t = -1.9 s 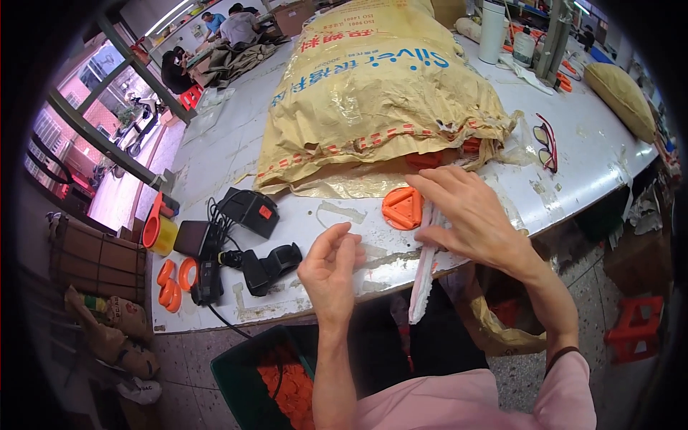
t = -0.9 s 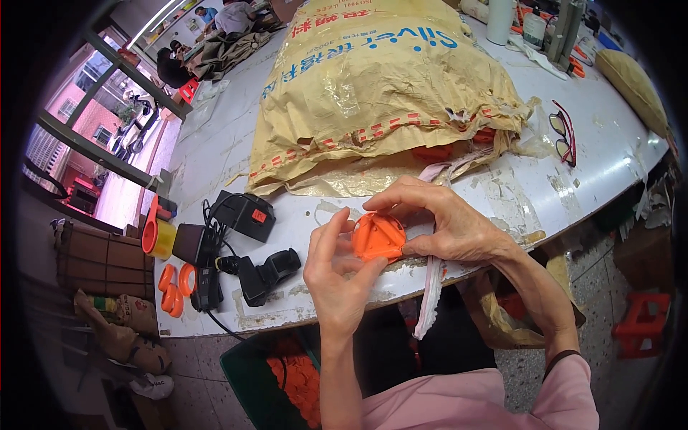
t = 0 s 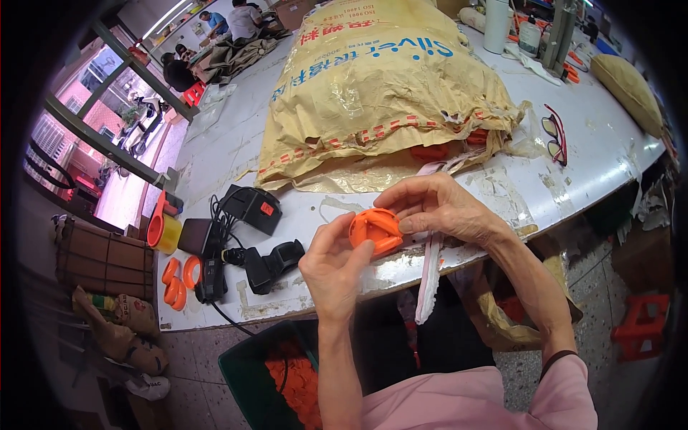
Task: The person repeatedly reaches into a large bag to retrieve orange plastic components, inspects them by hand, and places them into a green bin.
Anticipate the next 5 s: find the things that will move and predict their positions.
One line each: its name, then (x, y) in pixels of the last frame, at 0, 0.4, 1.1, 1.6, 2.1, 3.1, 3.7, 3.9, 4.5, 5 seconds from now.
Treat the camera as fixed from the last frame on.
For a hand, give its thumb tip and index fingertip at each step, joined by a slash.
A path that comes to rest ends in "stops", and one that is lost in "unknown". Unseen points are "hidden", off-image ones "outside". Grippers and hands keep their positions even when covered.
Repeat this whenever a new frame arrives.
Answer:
left hand: (369, 243)/(354, 215) (354, 233)/(347, 215) (352, 233)/(345, 217) (351, 235)/(347, 217) (354, 236)/(351, 217) (343, 230)/(341, 213) (343, 233)/(341, 216) (342, 233)/(342, 217) (361, 239)/(344, 213) (391, 254)/(360, 207)

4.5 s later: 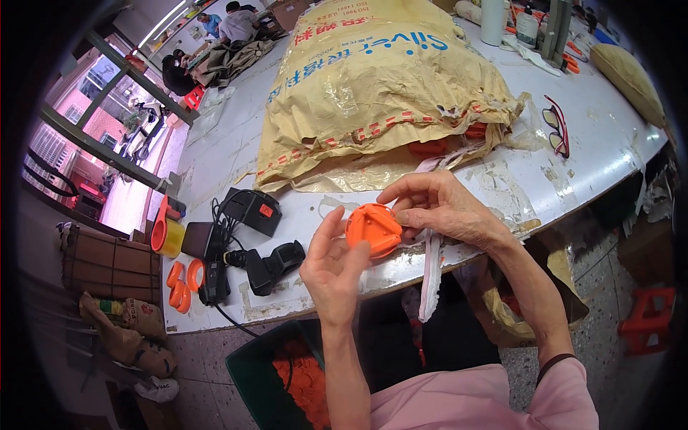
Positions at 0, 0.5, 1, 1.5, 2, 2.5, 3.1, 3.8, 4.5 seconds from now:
orange plastic disc: (373, 230) (377, 237) (367, 311) (326, 392) hidden hidden hidden hidden hidden
orange plastic disc: hidden hidden hidden hidden hidden hidden (378, 168) (369, 201) (363, 214)
left hand: (360, 238)/(343, 211) (392, 253)/(359, 206) (379, 320)/(344, 292) (330, 387)/(325, 390) (342, 386)/(341, 387) (336, 374)/(326, 365) (375, 294)/(373, 281) (370, 227)/(353, 199) (375, 225)/(347, 185)
right hand: (401, 222)/(383, 204) (400, 230)/(382, 209) (407, 227)/(391, 208) (417, 205)/(410, 183) (404, 202)/(403, 183) (416, 121)/(409, 112) (372, 165)/(379, 150) (380, 212)/(352, 176) (381, 178)/(367, 158)

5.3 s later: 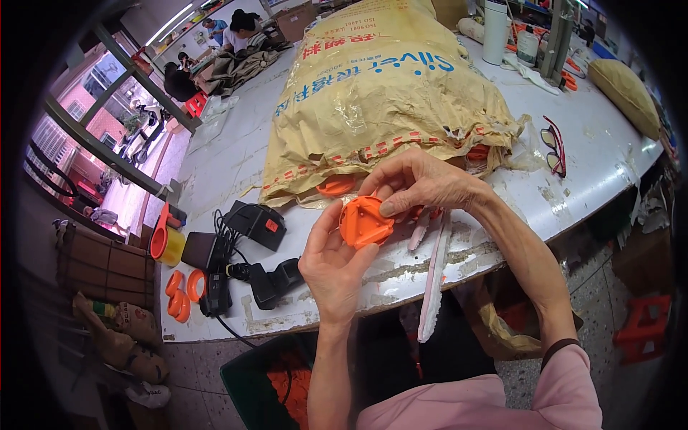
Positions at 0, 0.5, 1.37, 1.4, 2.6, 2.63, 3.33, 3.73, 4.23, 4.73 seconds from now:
left hand: (376, 243)/(340, 202) (375, 242)/(341, 205) (380, 246)/(352, 211) (382, 243)/(353, 208) (370, 249)/(341, 215) (370, 250)/(341, 215) (371, 250)/(343, 215) (376, 252)/(343, 216) (377, 255)/(345, 217) (377, 257)/(350, 220)
right hand: (383, 213)/(365, 197) (385, 211)/(366, 199) (393, 213)/(371, 201) (396, 209)/(374, 198) (395, 226)/(364, 206) (395, 227)/(364, 206) (394, 222)/(365, 207) stops

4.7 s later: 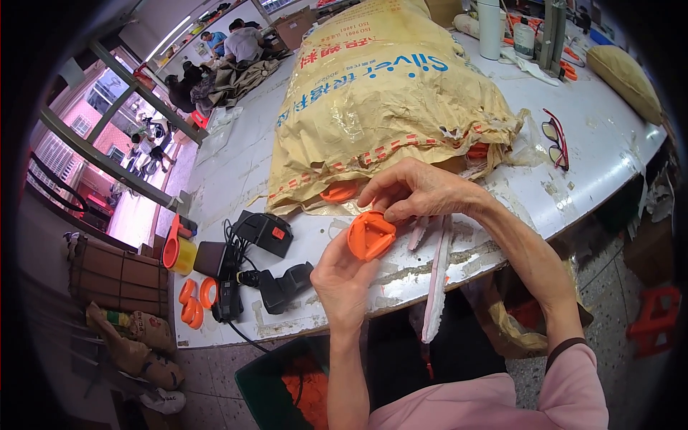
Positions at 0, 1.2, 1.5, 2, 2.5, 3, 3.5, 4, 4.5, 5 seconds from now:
orange plastic disc: (371, 236) (371, 233) (531, 247) (531, 304) hidden hidden hidden hidden hidden hidden
orange plastic disc: hidden hidden (397, 202) (397, 202) (397, 202) (371, 223) (373, 229) (372, 226) (374, 222) (365, 224)
left hand: (382, 260)/(355, 225) (375, 256)/(351, 223) (385, 252)/(367, 220) (388, 248)/(374, 220) (380, 251)/(363, 225) (368, 249)/(349, 224) (367, 247)/(350, 222) (369, 246)/(352, 222) (373, 244)/(353, 217) (365, 251)/(341, 222)
right hand: (394, 221)/(367, 207) (386, 214)/(365, 201) (543, 232)/(541, 214) (545, 296)/(545, 287) (450, 246)/(430, 219) (380, 241)/(367, 208) (393, 237)/(370, 215) (398, 235)/(373, 204) (402, 228)/(378, 198) (399, 230)/(373, 202)

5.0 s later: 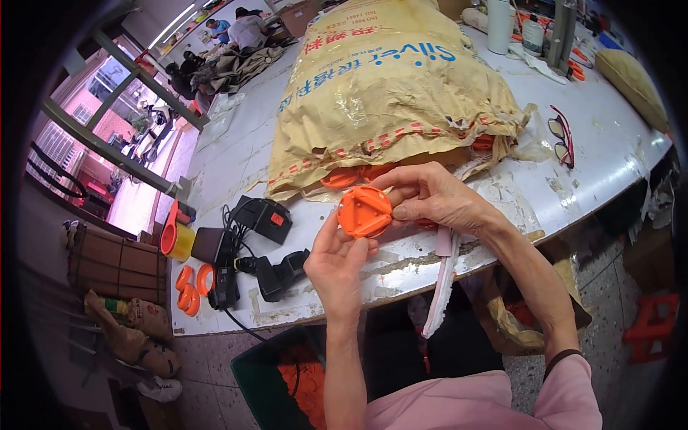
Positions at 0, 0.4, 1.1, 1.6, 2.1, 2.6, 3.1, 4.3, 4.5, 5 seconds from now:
orange plastic disc: (364, 212) (365, 212) (363, 217) (366, 217) (368, 220) (349, 354) (332, 410) hidden hidden hidden
orange plastic disc: (376, 172) (376, 172) (376, 172) (376, 172) (376, 172) (376, 172) (384, 169) (366, 223) (365, 228) (358, 230)
left hand: (364, 240)/(340, 209) (364, 240)/(340, 208) (366, 239)/(341, 210) (366, 242)/(347, 212) (377, 241)/(349, 207) (352, 364)/(336, 349) (336, 404)/(333, 400) (349, 245)/(341, 225) (349, 249)/(345, 232) (342, 249)/(340, 235)
right hand: (399, 219)/(374, 190) (396, 217)/(373, 189) (395, 232)/(367, 199) (393, 223)/(372, 198) (396, 224)/(374, 200) (396, 210)/(383, 189) (399, 162)/(388, 145) (368, 227)/(356, 226) (366, 232)/(351, 226) (382, 238)/(354, 221)

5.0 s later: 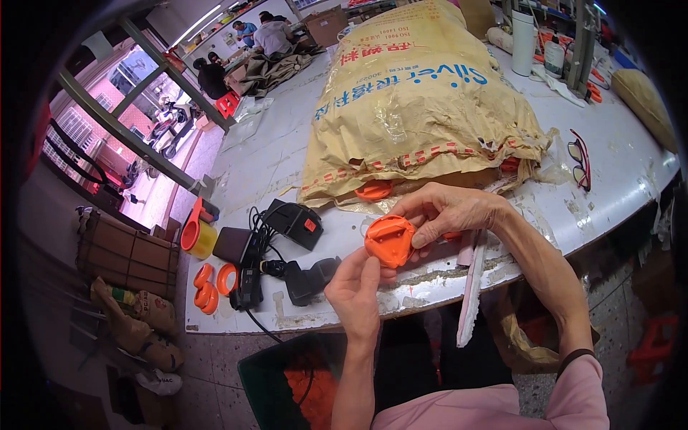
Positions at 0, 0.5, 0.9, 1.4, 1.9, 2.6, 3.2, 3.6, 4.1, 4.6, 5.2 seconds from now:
orange plastic disc: (390, 241) (389, 242) (387, 241) (386, 241) (401, 331) (339, 416) hidden hidden hidden hidden hidden
orange plastic disc: (374, 190) (374, 190) (374, 190) (374, 190) (374, 190) (374, 190) (374, 190) (372, 188) (374, 245) stops
left hand: (375, 258)/(372, 244) (370, 258)/(366, 242) (369, 257)/(363, 239) (371, 259)/(360, 236) (379, 347)/(362, 323) (344, 410)/(335, 406) (359, 353)/(354, 342) (382, 273)/(374, 250) (361, 262)/(346, 239) (357, 263)/(348, 241) (352, 263)/(347, 242)
right hand: (415, 250)/(387, 232) (416, 253)/(385, 232) (414, 248)/(379, 222) (412, 246)/(380, 218) (427, 232)/(392, 203) (420, 199)/(407, 181) (402, 213)/(390, 180) (386, 193)/(386, 182) (395, 235)/(389, 237) (406, 248)/(381, 233) (403, 245)/(381, 236)

